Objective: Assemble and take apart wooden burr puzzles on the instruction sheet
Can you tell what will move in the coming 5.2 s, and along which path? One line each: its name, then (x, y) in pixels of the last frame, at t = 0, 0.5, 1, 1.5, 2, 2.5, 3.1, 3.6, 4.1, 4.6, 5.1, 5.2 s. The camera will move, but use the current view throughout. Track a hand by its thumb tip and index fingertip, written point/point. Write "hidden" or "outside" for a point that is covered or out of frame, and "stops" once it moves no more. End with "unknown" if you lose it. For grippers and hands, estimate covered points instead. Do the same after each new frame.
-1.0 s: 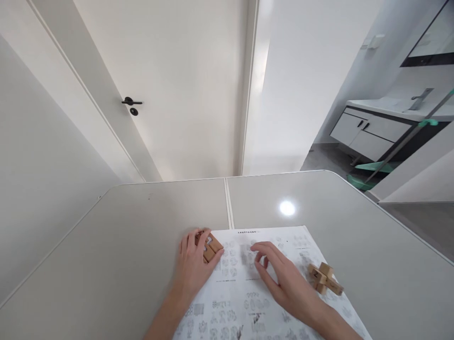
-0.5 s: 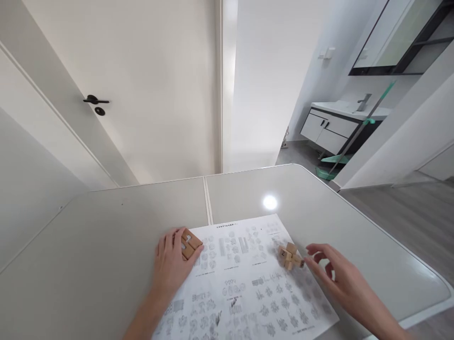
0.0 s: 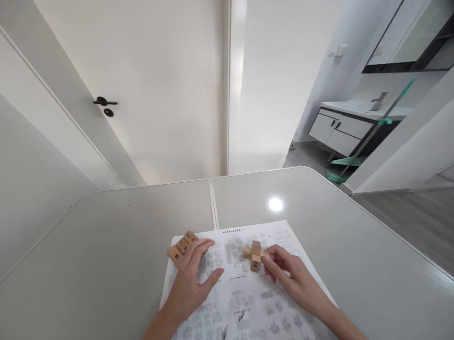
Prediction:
light wooden burr puzzle: (255, 256) (217, 259) (225, 273) (224, 276) (224, 277) (223, 266) (222, 269) (230, 256) (228, 256) (227, 258) (227, 263) (226, 263)
left hand: (217, 265)/(215, 245) (220, 270)/(215, 243) (229, 298)/(225, 253) (230, 305)/(228, 258) (232, 302)/(228, 256) (228, 284)/(223, 248) (230, 293)/(220, 244) (227, 288)/(225, 254) (225, 273)/(221, 256) (219, 264)/(222, 264) stops
right hand: (265, 257)/(266, 268) (222, 267)/(222, 277) (229, 283)/(237, 282) (228, 288)/(234, 285) (227, 286)/(236, 278) (227, 271)/(234, 272) (227, 275)/(216, 268) (234, 251)/(230, 258) (233, 252)/(233, 262) (228, 271)/(228, 261) (235, 275)/(220, 254) (236, 272)/(221, 249)

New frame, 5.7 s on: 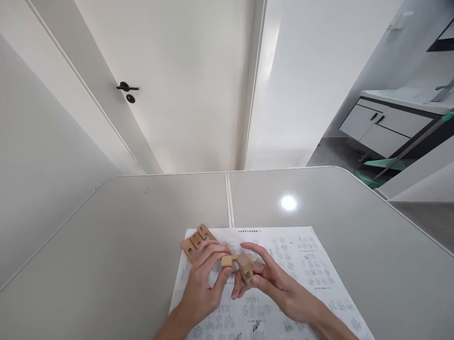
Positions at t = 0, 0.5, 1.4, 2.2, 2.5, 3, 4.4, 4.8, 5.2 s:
light wooden burr puzzle: (242, 266) (232, 263) (247, 250) (237, 254) (233, 254) (230, 256) (226, 252) stops
left hand: (226, 265)/(233, 262) (219, 255)/(225, 255) (212, 245)/(214, 236) (213, 244)/(214, 250) (226, 269)/(229, 245) (229, 272)/(228, 241) (227, 264)/(223, 238) (229, 262)/(225, 238) (229, 258)/(228, 238)
right hand: (256, 277)/(238, 247) (241, 285)/(236, 252) (256, 258)/(248, 254) (242, 262)/(235, 248) (241, 262)/(234, 241) (241, 256)/(240, 251) (242, 263)/(231, 250) stops

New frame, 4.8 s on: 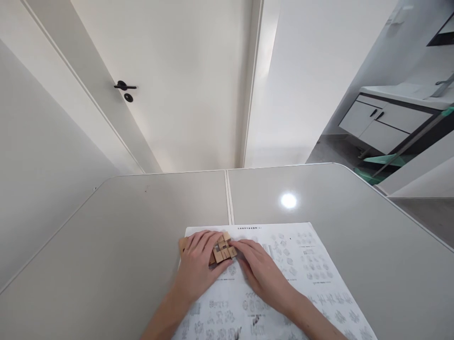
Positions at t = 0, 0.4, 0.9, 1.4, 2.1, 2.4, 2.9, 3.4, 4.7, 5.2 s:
set of brown slotted wooden puzzle pieces: (197, 250) (197, 250) (197, 250) (197, 250) (197, 250) (201, 260) (198, 266) (197, 269) (200, 276) (199, 271)
left hand: (229, 258)/(225, 235) (229, 254)/(227, 234) (226, 256)/(215, 228) (217, 260)/(204, 233) (217, 267)/(208, 242) (215, 276)/(205, 245) (206, 277)/(192, 246) (205, 280)/(193, 249) (205, 274)/(196, 245) (198, 275)/(190, 244)
right hand: (245, 260)/(230, 244) (244, 261)/(230, 243) (260, 283)/(248, 252) (342, 331)/(324, 301) (348, 339)/(327, 312) outside/(329, 317) outside/(329, 321) outside/(329, 332) outside/(325, 326) unknown

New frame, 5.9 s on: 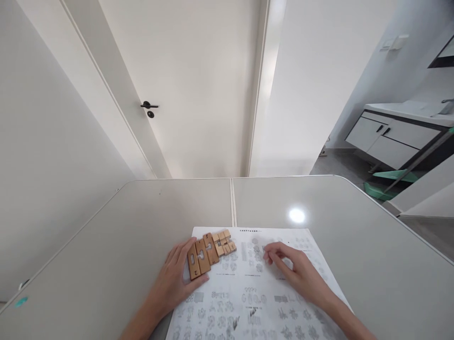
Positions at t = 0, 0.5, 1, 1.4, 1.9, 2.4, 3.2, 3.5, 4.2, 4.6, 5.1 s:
light wooden burr puzzle: (224, 243) (224, 243) (224, 243) (224, 243) (228, 243) (256, 263) (265, 252) (271, 251) (259, 269) (251, 248) (267, 253)
left hand: (201, 272)/(196, 240) (201, 275)/(197, 242) (201, 278)/(198, 241) (225, 260)/(221, 232) (236, 251)/(230, 233) (268, 280)/(261, 243) (255, 266)/(243, 231) (253, 271)/(248, 239) (264, 266)/(262, 266) (233, 233)/(236, 243) (250, 246)/(247, 249)
right hand: (272, 253)/(266, 259) (265, 244)/(261, 249) (265, 244)/(260, 250) (265, 244)/(260, 251) (265, 243)/(260, 250) (259, 256)/(244, 253) (264, 243)/(256, 250) (267, 242)/(260, 253) (257, 282)/(266, 291) (262, 252)/(264, 264) (274, 248)/(262, 261)

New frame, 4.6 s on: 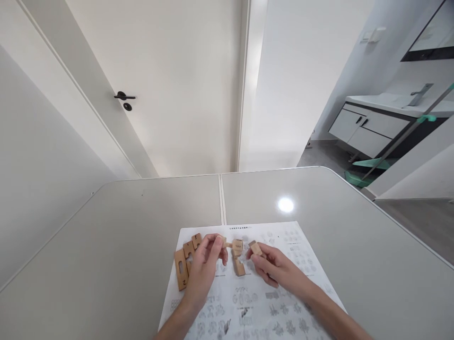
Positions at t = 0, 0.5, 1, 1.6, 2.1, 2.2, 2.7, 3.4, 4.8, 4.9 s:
light wooden burr puzzle: (240, 250) (257, 255) (253, 256) (247, 244) (250, 253) (249, 254) (249, 262) (252, 276) (235, 245) (236, 248)
left hand: (221, 237)/(225, 247) (240, 249)/(237, 251) (256, 272)/(253, 263) (238, 245)/(239, 259) (252, 267)/(246, 239) (254, 269)/(246, 240) (262, 284)/(252, 251) (247, 262)/(247, 274) (240, 257)/(229, 233) (240, 261)/(232, 234)
right hand: (252, 254)/(254, 266) (264, 250)/(252, 264) (257, 251)/(244, 261) (262, 241)/(254, 239) (258, 251)/(257, 252) (257, 252)/(258, 255) (253, 255)/(259, 261) (251, 261)/(260, 269) (249, 261)/(243, 252) (252, 258)/(244, 249)

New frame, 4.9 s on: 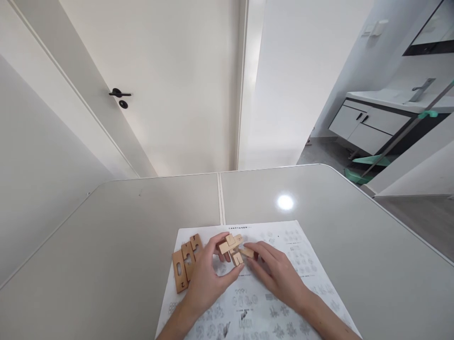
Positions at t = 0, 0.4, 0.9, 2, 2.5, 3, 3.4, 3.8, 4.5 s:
light wooden burr puzzle: (235, 249) (239, 254) (242, 260) (243, 269) (276, 224) (286, 226) stops
set of brown slotted wooden puzzle pieces: (187, 261) (187, 261) (187, 261) (187, 261) (187, 261) (187, 268) (188, 269) (197, 267) (232, 269)
left hand: (239, 263)/(230, 236) (240, 269)/(239, 240) (243, 277)/(244, 244) (247, 291)/(249, 250) (214, 255)/(213, 238) (199, 275)/(190, 240) (199, 268)/(193, 241) (206, 268)/(201, 240) (242, 291)/(233, 237)
right hand: (252, 260)/(242, 251) (253, 261)/(246, 253) (252, 268)/(244, 262) (253, 264)/(257, 281) (278, 226)/(279, 236) (286, 227)/(289, 231) (286, 228)/(289, 233) (284, 230)/(286, 233) (266, 237)/(270, 251)

